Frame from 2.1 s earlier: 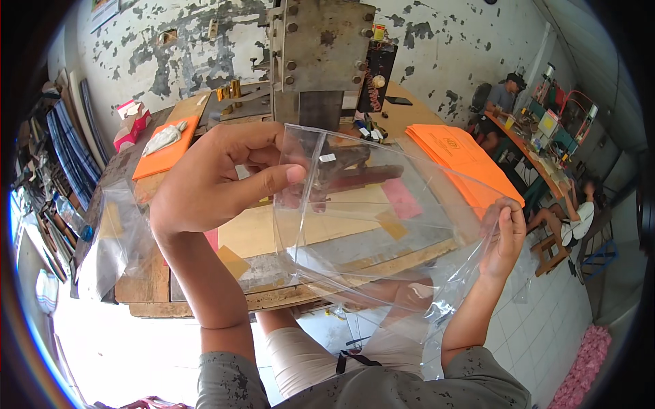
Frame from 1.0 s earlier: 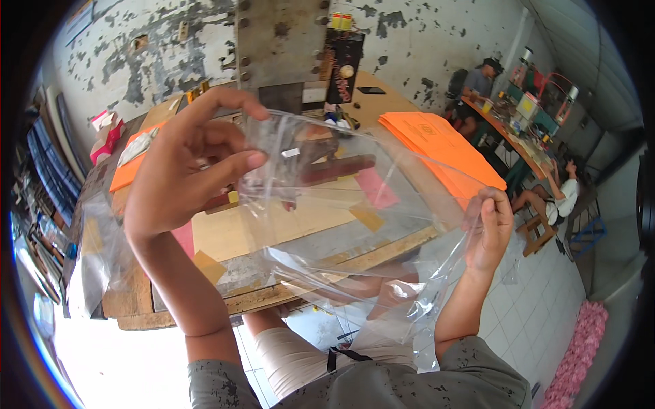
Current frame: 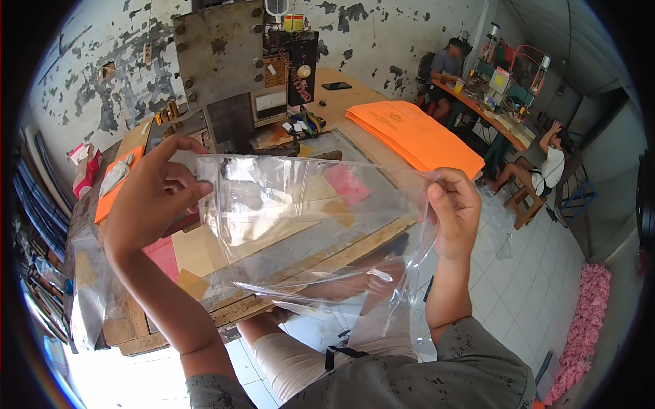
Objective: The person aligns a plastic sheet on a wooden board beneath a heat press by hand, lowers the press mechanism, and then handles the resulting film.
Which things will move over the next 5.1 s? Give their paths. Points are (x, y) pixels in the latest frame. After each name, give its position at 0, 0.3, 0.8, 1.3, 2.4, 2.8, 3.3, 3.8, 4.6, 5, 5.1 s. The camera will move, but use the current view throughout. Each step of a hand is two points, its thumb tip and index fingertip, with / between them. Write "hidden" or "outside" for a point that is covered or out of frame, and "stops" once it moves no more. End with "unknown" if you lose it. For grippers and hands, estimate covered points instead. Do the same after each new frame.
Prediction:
clear plastic sheet: (319, 235) (325, 226) (326, 255) (329, 261) (341, 295) (350, 322) (342, 327) (355, 337) (356, 333) (355, 328) (355, 326)
left hand: (203, 193)/(199, 159) (192, 287)/(175, 272) (188, 340)/(189, 334) (175, 332)/(175, 325) (235, 360)/(216, 348) (251, 333)/(228, 320) (254, 349)/(259, 352) (323, 345)/(314, 348) (315, 344)/(310, 344) (319, 341)/(314, 340) (322, 341)/(315, 340)
right hand: (430, 189)/(427, 177) (418, 178)/(412, 177) (381, 203)/(380, 202) (381, 205)/(380, 204) (391, 250)/(386, 250) (400, 269)/(395, 266) (391, 275)/(388, 270) (355, 341)/(351, 328) (355, 325)/(357, 316) (344, 333)/(344, 319) (344, 335)/(345, 321)

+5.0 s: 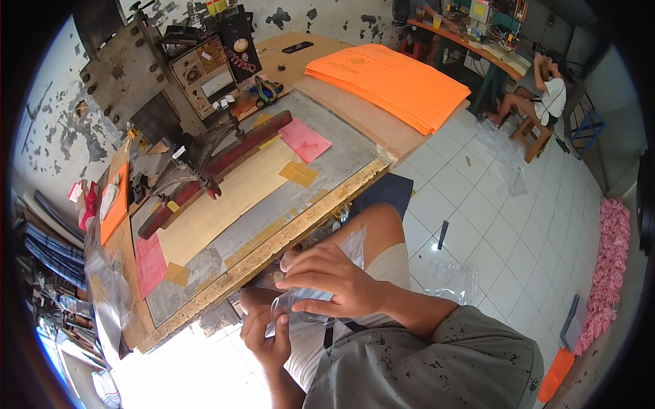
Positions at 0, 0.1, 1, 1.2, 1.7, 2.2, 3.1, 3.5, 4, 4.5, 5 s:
clear plastic sheet: (315, 297) (315, 295) (313, 280) (309, 282) (304, 281) (318, 266) (298, 312) (305, 317) (297, 295) (298, 279) (305, 273)
left hand: (285, 312)/(281, 312) (287, 312)/(281, 312) (271, 315)/(268, 315) (269, 319)/(269, 320) (271, 322)/(266, 321) (271, 310)/(263, 305) (287, 301)/(279, 299) (292, 303)/(284, 296) (267, 308)/(261, 306) (253, 307)/(248, 299) (295, 331)/(245, 286)
right hand: (295, 304)/(289, 289) (296, 306)/(291, 291) (322, 205)/(319, 199) (315, 208)/(311, 202) (315, 204)/(312, 201) (379, 141)/(373, 142) (293, 295)/(293, 280) (299, 285)/(297, 276) (307, 236)/(305, 231) (336, 182)/(336, 177) (361, 175)/(356, 174)

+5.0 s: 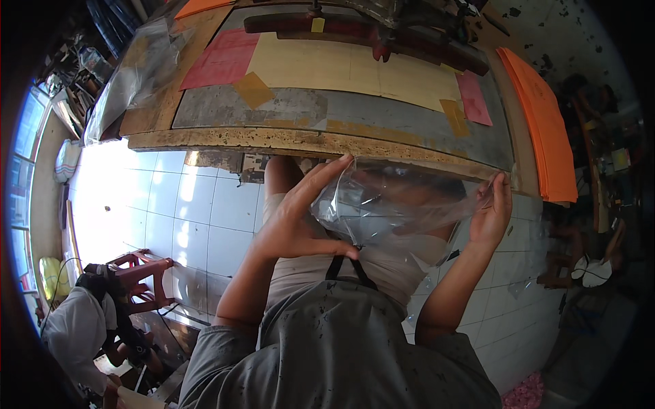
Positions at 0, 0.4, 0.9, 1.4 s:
clear plastic sheet: (401, 204) (394, 207) (387, 214) (381, 210)
left hand: (353, 254)/(344, 167) (370, 240)/(353, 163) (377, 251)/(372, 179) (375, 237)/(381, 185)
right hand: (503, 177)/(497, 170) (416, 232)/(448, 190) (393, 239)/(406, 219) (393, 231)/(399, 218)

